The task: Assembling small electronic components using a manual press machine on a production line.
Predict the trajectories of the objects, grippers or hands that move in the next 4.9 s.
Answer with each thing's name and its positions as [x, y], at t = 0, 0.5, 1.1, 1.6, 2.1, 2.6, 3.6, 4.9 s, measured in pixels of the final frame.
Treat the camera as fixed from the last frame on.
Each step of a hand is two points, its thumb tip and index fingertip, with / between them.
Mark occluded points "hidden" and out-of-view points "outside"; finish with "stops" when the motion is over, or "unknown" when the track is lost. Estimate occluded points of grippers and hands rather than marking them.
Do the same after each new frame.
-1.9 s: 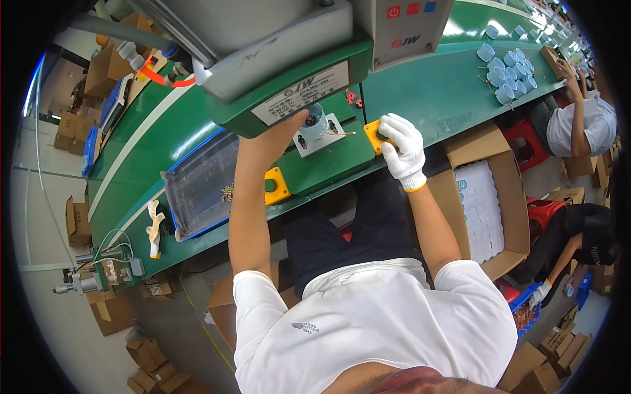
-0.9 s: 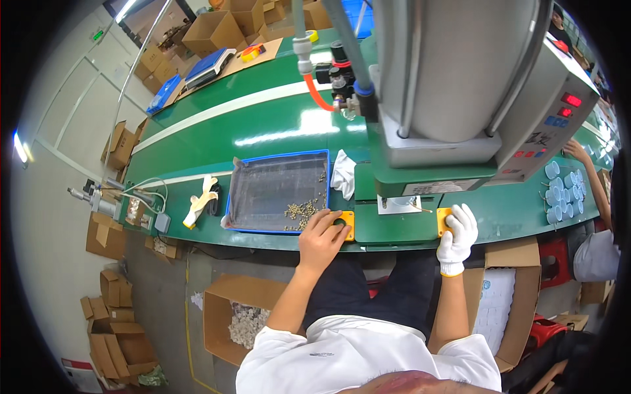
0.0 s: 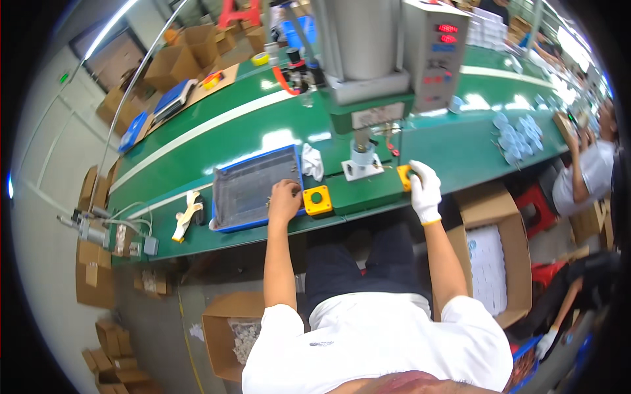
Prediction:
light blue cup-shaped housing with wire: [363, 155] [364, 153] [431, 125] [413, 107] hidden hidden [438, 103] [438, 103]
cluster of light blue cup-shaped housings: [512, 144] [512, 144] [512, 144] [512, 144] [512, 144] [508, 143] [508, 142] [420, 149]
left hand: [297, 193]/[297, 189] [300, 192]/[299, 188] [291, 202]/[290, 199] [284, 207]/[283, 201] [291, 202]/[289, 198] [300, 199]/[298, 195] [291, 203]/[290, 198] [280, 206]/[277, 199]
right hand: [412, 176]/[412, 164] [361, 162]/[380, 132] [417, 131]/[430, 125] [427, 109]/[426, 103] [505, 134]/[514, 128] [509, 133]/[512, 135] [506, 138]/[510, 138] [436, 140]/[434, 132]

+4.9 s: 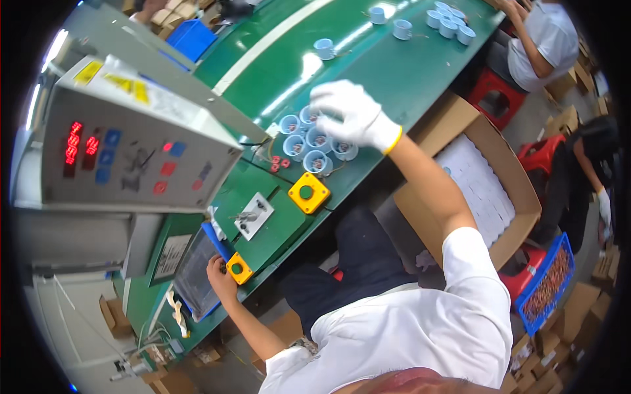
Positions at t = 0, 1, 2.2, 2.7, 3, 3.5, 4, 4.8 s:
light blue cup-shaped housing with wire: hidden [408, 95] [236, 213] [240, 213] [241, 210] [231, 223] [234, 214] [237, 215]
left hand: [230, 264]/[225, 259] [237, 253]/[232, 244] [234, 253]/[234, 250] [235, 254]/[234, 251] unknown
right hand: [325, 120]/[318, 110] [423, 81]/[412, 65] [238, 220]/[231, 194] [232, 219]/[230, 191] [235, 219]/[232, 193] [233, 231]/[229, 205] [237, 219]/[227, 193] [318, 185]/[315, 183]

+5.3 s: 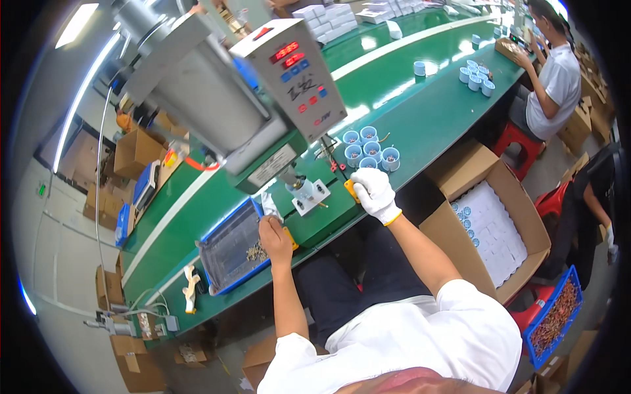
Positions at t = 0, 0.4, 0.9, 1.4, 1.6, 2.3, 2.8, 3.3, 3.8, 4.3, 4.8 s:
left hand: [273, 218]/[277, 220] [278, 218]/[277, 217] [281, 205]/[278, 203] [294, 189]/[288, 189] [292, 188]/[287, 188] [278, 250]/[274, 249] [272, 249]/[271, 250] [270, 249]/[267, 244] [263, 249]/[262, 244] stops
right hand: [357, 184]/[355, 178] [357, 188]/[355, 182] [358, 186]/[354, 179] [356, 188]/[354, 183] [357, 188]/[355, 182] [355, 190]/[358, 186] [350, 196]/[357, 191] [354, 194]/[357, 188] [355, 191]/[358, 186] [315, 206]/[321, 173] [294, 196]/[295, 169]

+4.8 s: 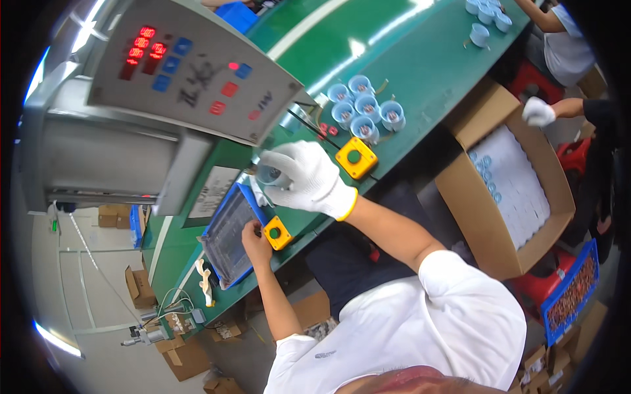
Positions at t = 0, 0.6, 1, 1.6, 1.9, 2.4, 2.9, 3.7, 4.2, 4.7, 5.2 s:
light blue cup-shaped housing with wire: [273, 172] [330, 76] [357, 37] stops
light blue cup-shaped housing with wire: [392, 115] [392, 115] [388, 120] [275, 179] [274, 177] stops
left hand: [263, 227]/[259, 224] [267, 224]/[263, 222] [260, 228]/[257, 226] [262, 223]/[259, 219] [261, 221]/[259, 218] [293, 232]/[289, 229] [278, 214]/[274, 215] [275, 216]/[274, 218] [271, 209]/[268, 208] [275, 177]/[266, 176] [263, 196]/[256, 186]
right hand: [274, 188]/[266, 157] [335, 64]/[335, 59] [399, 130]/[395, 120] [276, 188]/[267, 159] [275, 183]/[268, 159] [366, 155]/[361, 143] [371, 152]/[365, 139] [360, 166]/[356, 159] [361, 160]/[355, 151] [355, 170]/[354, 163] [363, 163]/[362, 154]

